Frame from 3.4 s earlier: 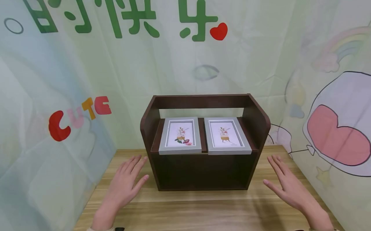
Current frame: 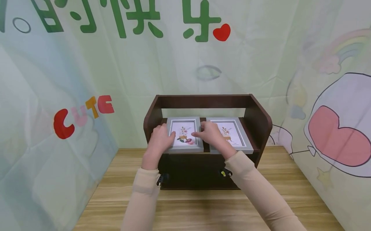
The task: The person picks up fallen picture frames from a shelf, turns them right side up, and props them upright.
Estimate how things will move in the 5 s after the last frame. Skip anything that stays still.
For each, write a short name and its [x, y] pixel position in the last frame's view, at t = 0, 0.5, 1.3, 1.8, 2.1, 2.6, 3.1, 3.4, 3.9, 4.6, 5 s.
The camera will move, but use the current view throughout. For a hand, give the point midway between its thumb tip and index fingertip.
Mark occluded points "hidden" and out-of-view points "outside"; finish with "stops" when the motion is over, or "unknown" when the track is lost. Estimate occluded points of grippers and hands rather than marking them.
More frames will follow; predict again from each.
gray picture frame with vase and purple flowers print: [183, 133] [183, 134] [183, 132] [184, 129] [183, 127] [184, 121] [183, 120] stops
left hand: [164, 130] [163, 129] [162, 128] [161, 126] [159, 124] [159, 121] stops
right hand: [189, 133] [188, 132] [192, 126] [193, 125] [194, 123] [195, 119] [194, 118] stops

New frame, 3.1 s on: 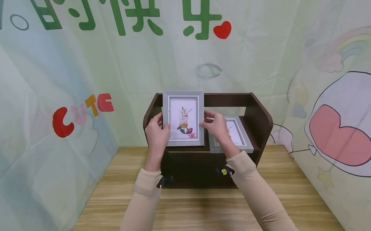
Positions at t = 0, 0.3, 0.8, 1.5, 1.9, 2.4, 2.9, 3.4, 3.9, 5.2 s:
left hand: [159, 118] [159, 117] [160, 117] [160, 118] [161, 119] [163, 123] [164, 126] [166, 129] [169, 130] [174, 132]
right hand: [194, 116] [195, 115] [195, 115] [195, 115] [196, 114] [195, 114] [194, 112] [194, 111] [195, 110] [188, 96]

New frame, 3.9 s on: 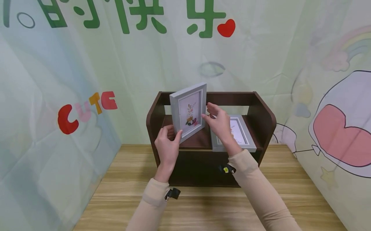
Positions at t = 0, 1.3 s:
right hand: [198, 109] [191, 94]

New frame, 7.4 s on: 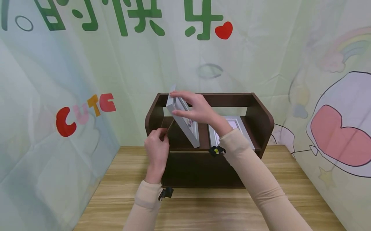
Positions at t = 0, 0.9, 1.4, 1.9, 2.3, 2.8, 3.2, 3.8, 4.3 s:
left hand: [161, 131] [171, 127] [179, 131] [179, 129] [174, 129] [166, 126] [163, 123] [160, 120] unknown
right hand: [166, 104] [179, 101] [180, 105] [180, 106] [182, 107] [186, 108] [189, 109] [192, 112] unknown

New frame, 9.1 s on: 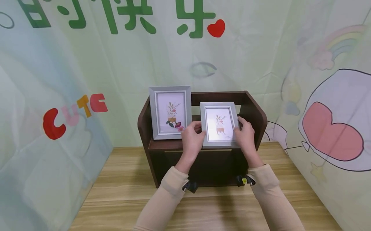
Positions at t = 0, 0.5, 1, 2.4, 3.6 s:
gray picture frame with orange vase print: [220, 124] [220, 120] [220, 118] [220, 116] hidden
left hand: [197, 126] [195, 122] [195, 120] [193, 117] unknown

